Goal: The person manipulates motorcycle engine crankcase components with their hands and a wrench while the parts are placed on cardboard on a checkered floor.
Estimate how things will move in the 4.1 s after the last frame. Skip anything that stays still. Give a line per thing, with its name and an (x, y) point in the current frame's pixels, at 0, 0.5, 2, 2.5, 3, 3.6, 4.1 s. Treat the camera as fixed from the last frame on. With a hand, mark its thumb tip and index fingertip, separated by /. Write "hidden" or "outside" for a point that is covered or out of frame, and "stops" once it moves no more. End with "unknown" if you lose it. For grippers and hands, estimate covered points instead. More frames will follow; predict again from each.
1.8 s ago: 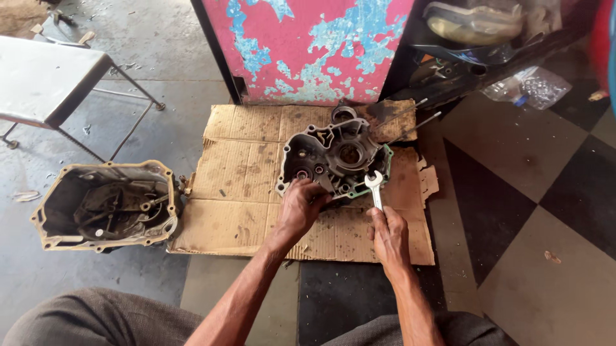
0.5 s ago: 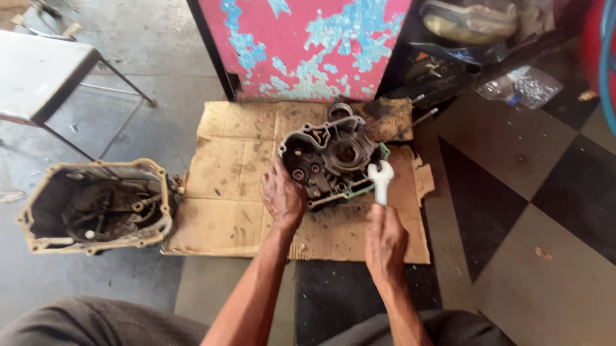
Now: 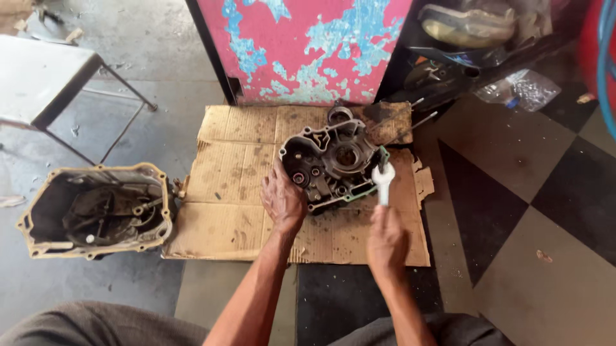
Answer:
silver open-end wrench: (383, 192) (373, 193) (360, 208) (366, 211) (376, 207) (377, 206) (366, 204)
right hand: (373, 208)/(370, 221) (372, 205)/(370, 217) (363, 222)/(363, 230) (370, 221)/(365, 233) (374, 217)/(374, 226) (372, 219)/(372, 229) (364, 221)/(364, 231)

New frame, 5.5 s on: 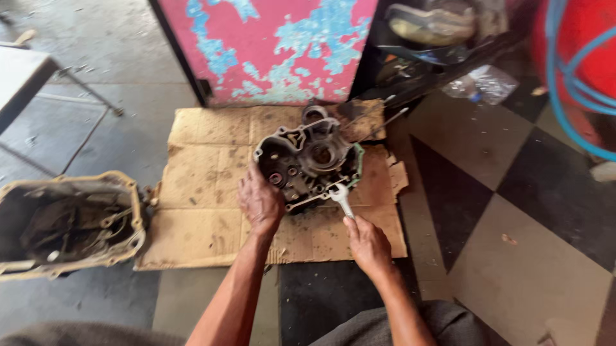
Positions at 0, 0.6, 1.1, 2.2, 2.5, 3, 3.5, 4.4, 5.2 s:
silver open-end wrench: (346, 207) (387, 181) (384, 181) (371, 186) (381, 175) (367, 192) (406, 177) (373, 192) (383, 192)
grey crankcase half with two long studs: (308, 164) (305, 164) (307, 167) (303, 167) (305, 160) (308, 164) (303, 167) (292, 171) (295, 174)
left hand: (268, 183)/(251, 158) (265, 186)/(247, 159) (261, 184)/(246, 159) (265, 182)/(248, 155) (265, 182)/(245, 159) (264, 186)/(247, 162) (261, 185)/(244, 158) (290, 187)/(288, 177) (291, 193)/(292, 184)
right hand: (357, 218)/(354, 219) (374, 206)/(367, 205) (377, 198)/(379, 211) (382, 194)/(390, 205) (379, 197)/(379, 199) (377, 200)/(377, 209) (403, 188)/(393, 206) (379, 212)/(375, 223) (374, 208)/(370, 227)

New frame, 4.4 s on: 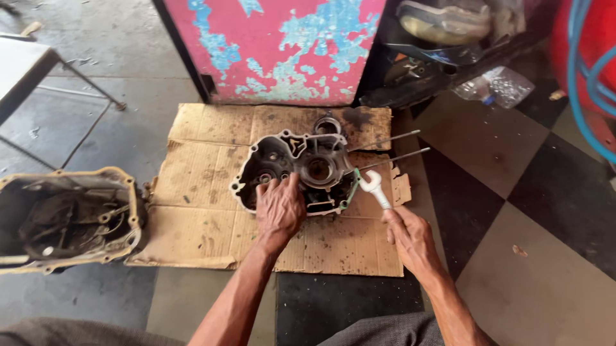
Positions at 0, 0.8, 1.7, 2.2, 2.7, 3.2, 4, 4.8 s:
silver open-end wrench: (381, 197) (392, 197) (391, 196) (394, 198) (385, 200) (386, 201) (384, 206) (360, 219)
right hand: (386, 218)/(382, 229) (381, 214)/(377, 232) (382, 219)/(372, 224) (378, 213)/(372, 231) (378, 223)/(370, 237) (378, 222)/(368, 233) (373, 220)/(367, 236) (361, 234)/(358, 247)

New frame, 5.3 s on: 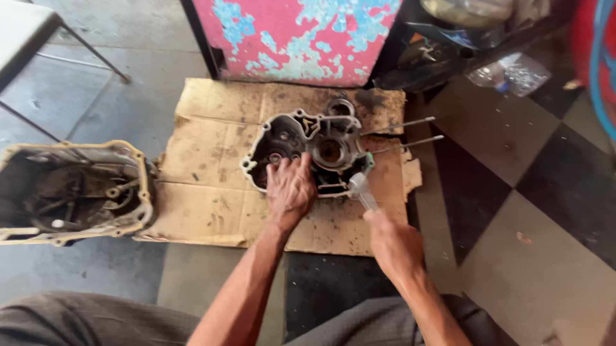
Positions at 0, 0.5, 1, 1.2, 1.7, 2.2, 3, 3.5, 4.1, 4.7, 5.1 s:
silver open-end wrench: (367, 198) (365, 201) (365, 194) (367, 196) (390, 179) (414, 167) (372, 166) (391, 157) (396, 157) (389, 163) (414, 150)
left hand: (307, 168)/(309, 161) (305, 172)/(306, 163) (307, 174)/(307, 165) (308, 173)/(309, 161) (304, 174)/(304, 164) (304, 173)/(304, 165) (332, 176)/(313, 151) (357, 197)/(342, 145) (354, 196)/(345, 151) (355, 195)/(346, 155) (355, 191)/(346, 153)
right hand: (377, 218)/(379, 221) (373, 215)/(380, 222) (370, 208)/(379, 219) (375, 206)/(383, 219) (396, 201)/(387, 208) (400, 197)/(395, 203) (379, 176)/(374, 193) (395, 172)/(391, 183) (407, 169)/(402, 182) (401, 174)/(400, 190) (404, 175)/(397, 174)

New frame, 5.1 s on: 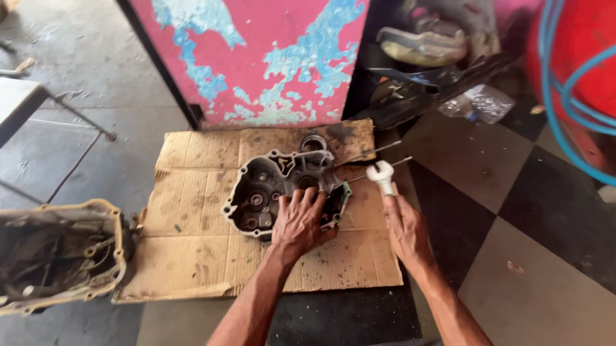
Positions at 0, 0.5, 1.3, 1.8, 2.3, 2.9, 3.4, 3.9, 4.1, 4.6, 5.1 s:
silver open-end wrench: (387, 187) (368, 202) (380, 178) (386, 173) (376, 178) (374, 177) (383, 175) (366, 189) (377, 177) (369, 186) (358, 195)
right hand: (380, 212)/(373, 211) (379, 205)/(376, 216) (378, 200)/(374, 208) (379, 191)/(379, 205) (382, 186)/(383, 201) (373, 194)/(371, 206) (375, 196)/(371, 206) (373, 197)/(376, 214) (373, 194)/(373, 208) (374, 195)/(373, 207) (366, 197)/(367, 207)

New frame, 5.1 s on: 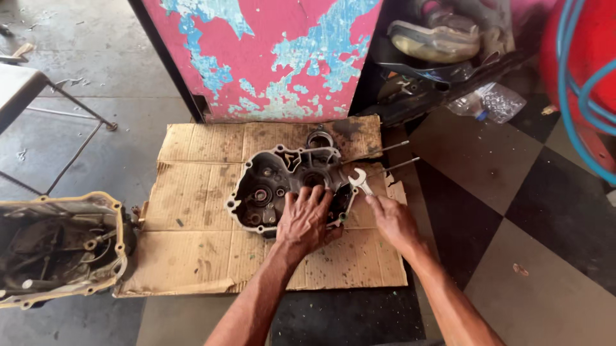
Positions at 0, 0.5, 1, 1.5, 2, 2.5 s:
silver open-end wrench: (367, 190) (366, 191) (365, 189) (370, 187) (406, 180) (382, 184)
right hand: (375, 192)/(375, 203) (370, 197)/(376, 216) (369, 191)/(374, 208) (380, 192)/(379, 201) (406, 188)/(404, 205) (384, 198)/(382, 214)

